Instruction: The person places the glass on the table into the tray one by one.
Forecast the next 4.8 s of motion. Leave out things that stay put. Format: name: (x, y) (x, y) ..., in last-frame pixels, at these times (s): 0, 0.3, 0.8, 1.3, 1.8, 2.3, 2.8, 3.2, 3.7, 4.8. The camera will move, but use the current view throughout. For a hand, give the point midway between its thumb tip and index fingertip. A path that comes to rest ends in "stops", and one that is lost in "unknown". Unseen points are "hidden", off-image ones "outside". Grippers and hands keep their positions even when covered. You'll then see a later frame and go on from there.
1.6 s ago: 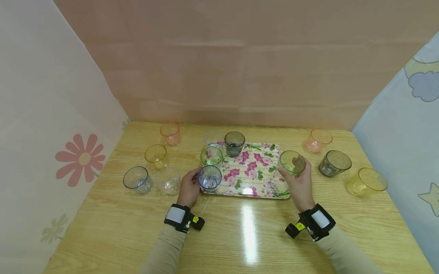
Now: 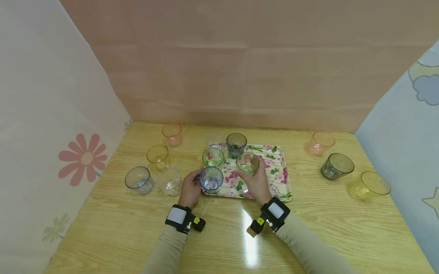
green translucent glass: (248, 165) (244, 165) (240, 163) (237, 162) stops
right hand: (250, 163) (245, 163) (242, 162) (240, 162) (238, 161) (240, 161) (239, 161) (237, 161) (236, 161) (245, 162)

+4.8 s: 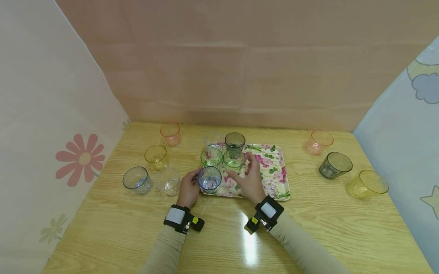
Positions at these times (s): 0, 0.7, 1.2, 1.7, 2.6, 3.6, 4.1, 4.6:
yellow translucent glass: (368, 184) (368, 184) (368, 184) (368, 184) (368, 184) (366, 185) (366, 185) (359, 184)
right hand: (243, 162) (293, 154) (352, 152) (401, 165) (383, 184) (379, 184) (379, 184) (373, 183)

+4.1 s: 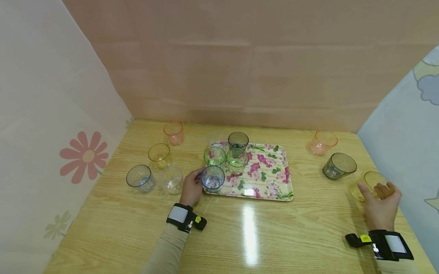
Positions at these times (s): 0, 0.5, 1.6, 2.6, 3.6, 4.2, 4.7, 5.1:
yellow translucent glass: (372, 186) (365, 186) (320, 180) (271, 182) (246, 183) (240, 182) stops
right hand: (383, 186) (377, 185) (322, 179) (273, 181) (247, 183) (241, 182) stops

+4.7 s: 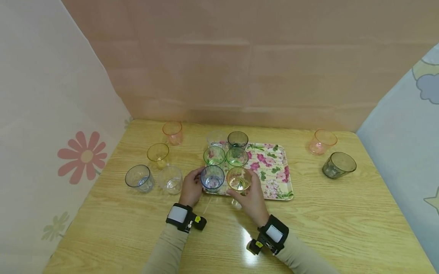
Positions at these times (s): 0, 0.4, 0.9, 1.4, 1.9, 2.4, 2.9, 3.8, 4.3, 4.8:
left hand: (206, 174) (206, 174) (206, 174) (206, 174) (206, 173) (206, 173) (206, 173) (202, 172) (203, 172) (196, 166)
right hand: (240, 181) (238, 180) (237, 181) (246, 181) (290, 177) (295, 194) stops

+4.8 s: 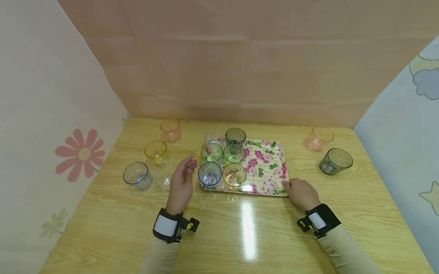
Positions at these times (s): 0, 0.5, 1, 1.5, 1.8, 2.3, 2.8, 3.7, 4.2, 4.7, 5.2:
clear colorless glass: (165, 177) (165, 177) (165, 177) (165, 177) (168, 176) (168, 176) (168, 177) (215, 189) (238, 197) stops
left hand: (193, 163) (171, 165) (167, 169) (169, 171) (171, 174) (173, 174) (174, 175) (218, 190) (241, 199) (233, 196) (220, 187)
right hand: (291, 191) (292, 191) (292, 191) (292, 191) (292, 191) (292, 190) (292, 190) (272, 163) (262, 169) (248, 184) (244, 193)

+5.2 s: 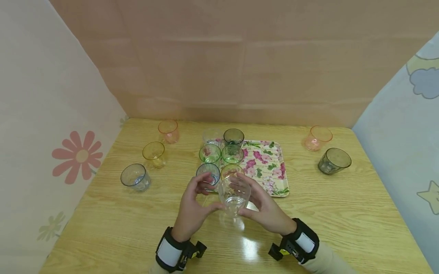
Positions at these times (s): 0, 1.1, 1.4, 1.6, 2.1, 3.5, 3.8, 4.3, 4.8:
clear colorless glass: (235, 195) (262, 166) (265, 151) (263, 146) (254, 143) stops
left hand: (218, 188) (201, 183) stops
right hand: (242, 194) (267, 166) (270, 149) (268, 145) (261, 144) (260, 141) (260, 141) (260, 139) (276, 130)

